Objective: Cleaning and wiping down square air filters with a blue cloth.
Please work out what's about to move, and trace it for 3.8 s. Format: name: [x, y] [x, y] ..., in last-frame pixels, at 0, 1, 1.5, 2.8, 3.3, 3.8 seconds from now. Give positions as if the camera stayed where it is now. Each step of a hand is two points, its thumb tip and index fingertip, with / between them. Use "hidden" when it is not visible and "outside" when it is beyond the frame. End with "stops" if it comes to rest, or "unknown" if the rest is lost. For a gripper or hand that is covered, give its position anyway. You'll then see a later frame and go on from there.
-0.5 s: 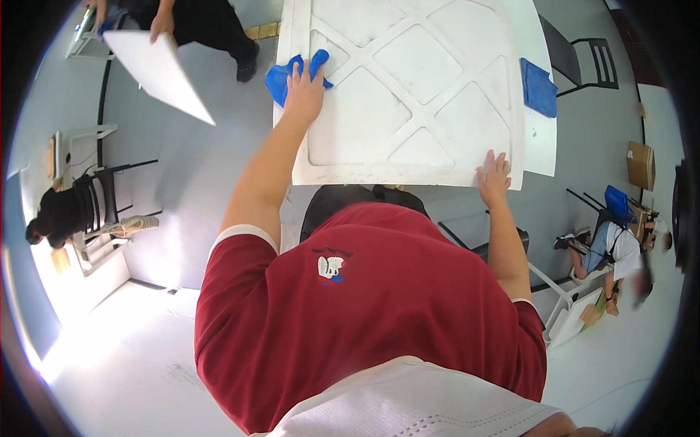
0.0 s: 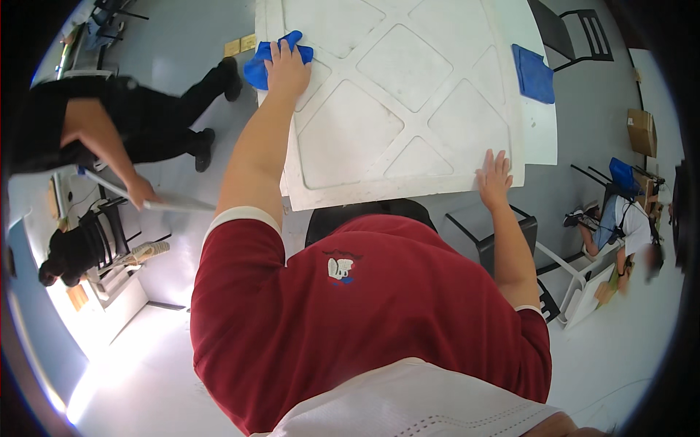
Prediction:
crumpled blue cloth: [277, 61] [278, 63] [291, 103] [370, 29] [256, 73] [323, 36]
left hand: [306, 65]/[293, 47] [297, 60]/[294, 46] [307, 123]/[313, 105] [385, 45]/[387, 24] [252, 89]/[253, 72] [352, 51]/[346, 28]

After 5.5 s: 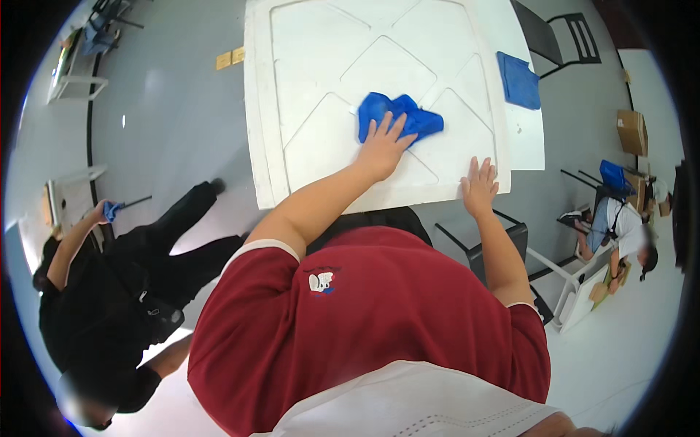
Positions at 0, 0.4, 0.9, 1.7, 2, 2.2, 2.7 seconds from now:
crumpled blue cloth: [397, 119] [291, 136] [309, 156] [310, 154] [310, 153] [310, 152] [346, 156]
left hand: [395, 144]/[409, 130] [294, 163]/[302, 142] [319, 183]/[323, 159] unknown

